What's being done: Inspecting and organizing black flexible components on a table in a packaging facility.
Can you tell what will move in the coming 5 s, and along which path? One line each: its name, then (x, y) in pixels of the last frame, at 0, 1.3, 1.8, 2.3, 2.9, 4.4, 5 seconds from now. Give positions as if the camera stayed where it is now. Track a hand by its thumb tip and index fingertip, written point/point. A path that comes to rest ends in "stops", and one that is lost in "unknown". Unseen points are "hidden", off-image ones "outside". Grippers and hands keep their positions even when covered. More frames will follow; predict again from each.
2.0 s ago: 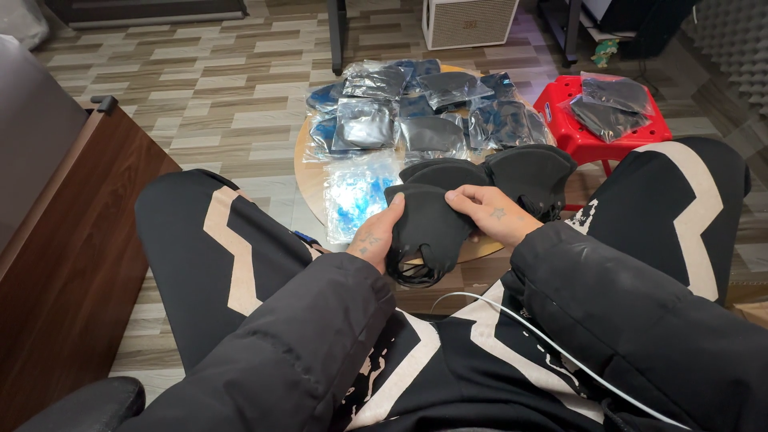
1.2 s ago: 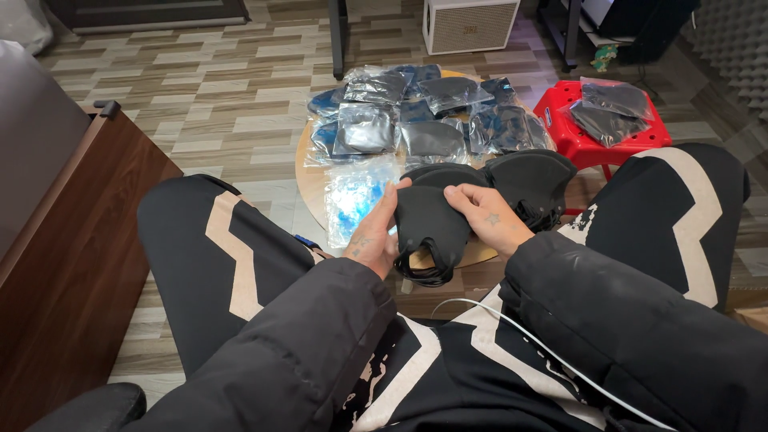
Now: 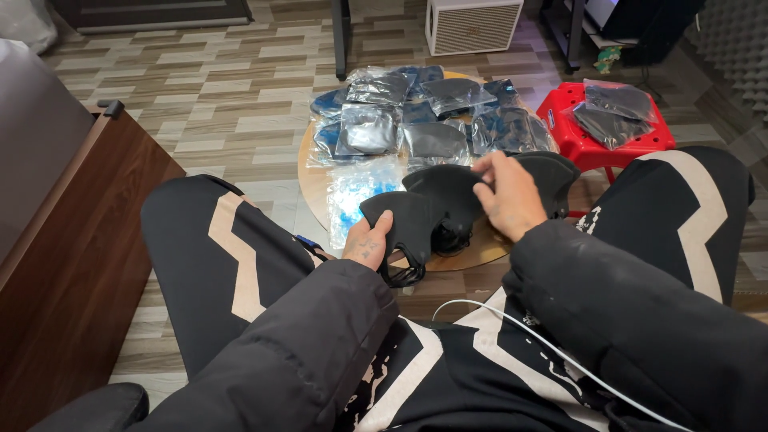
stack of black face masks: (402, 230) (426, 240) (432, 233) (430, 235) (405, 231) (409, 238) (428, 235)
black face mask: (449, 193) (433, 226) (433, 222) (431, 224) (407, 221) hidden hidden
black face mask: hidden (445, 180) (445, 180) (445, 180) (445, 180) (426, 225) (430, 224)
left hand: (388, 212)/(372, 215) (417, 194)/(410, 208) (389, 187)/(410, 179) (418, 202)/(421, 208) (396, 206)/(380, 213) (398, 208)/(382, 207) (404, 184)/(413, 202)
right hand: (479, 187)/(479, 172) (452, 204)/(456, 200) (452, 199)/(443, 216) (441, 189)/(437, 204) (457, 221)/(459, 206) (454, 200)/(448, 195) (450, 201)/(456, 203)

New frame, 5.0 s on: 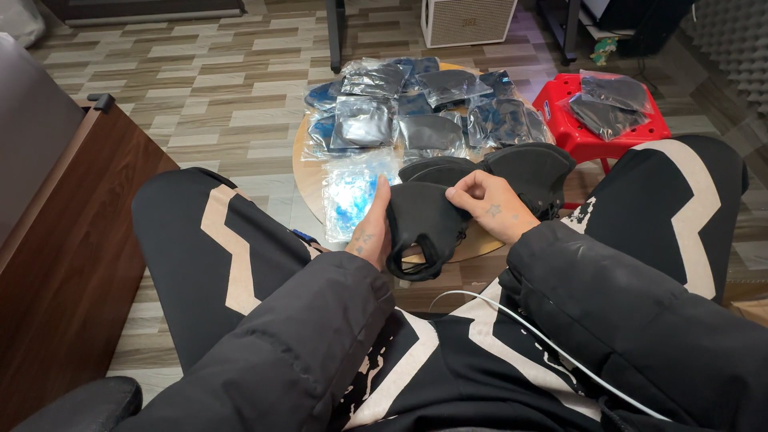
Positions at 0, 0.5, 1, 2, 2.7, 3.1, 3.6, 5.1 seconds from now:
stack of black face masks: (424, 228) (425, 223) (426, 223) (399, 221) (388, 213) (412, 232) (419, 231) (422, 225)
black face mask: (425, 216) (426, 214) (427, 213) (400, 213) (389, 206) hidden hidden hidden
black face mask: (438, 173) (438, 173) (438, 173) (438, 173) (453, 192) (422, 219) (423, 222) (423, 215)
left hand: (399, 176)/(408, 195) (381, 173)/(398, 174) (390, 178)/(406, 181) (392, 202)/(373, 209) (371, 200)/(359, 208) (404, 207)/(394, 204) (418, 189)/(404, 205) (391, 181)/(406, 184)
right hand: (446, 194)/(451, 196) (445, 189)/(441, 210) (441, 189)/(441, 209) (457, 205)/(457, 192) (479, 178)/(475, 167) (441, 203)/(446, 199) (437, 198)/(442, 196) (437, 188)/(434, 208)

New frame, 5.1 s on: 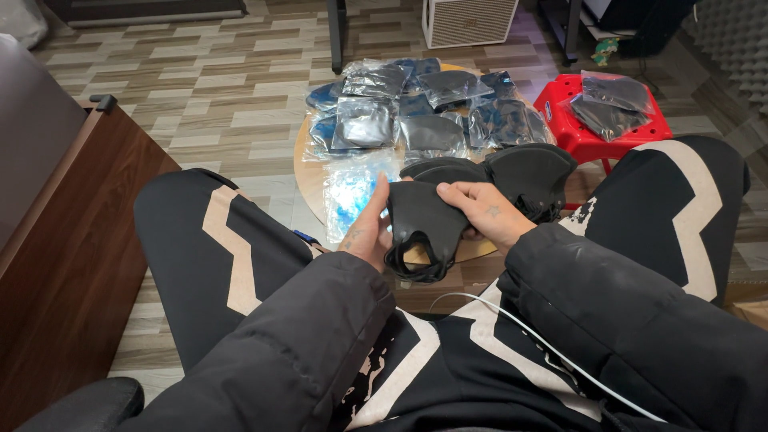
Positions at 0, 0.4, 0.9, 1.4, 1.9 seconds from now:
stack of black face masks: (424, 226) (395, 223) (398, 223) (387, 215) (405, 230)
black face mask: (425, 216) (396, 214) (399, 215) (388, 207) hidden
black face mask: (444, 172) (444, 172) (444, 172) (452, 191) (419, 211)
left hand: (392, 182)/(408, 185) (374, 205)/(364, 212) (393, 198)/(374, 206) (370, 196)/(355, 203) (403, 194)/(389, 196)
right hand: (438, 189)/(436, 208) (445, 194)/(448, 197) (459, 197)/(462, 189) (485, 167)/(482, 165) (441, 190)/(444, 186)

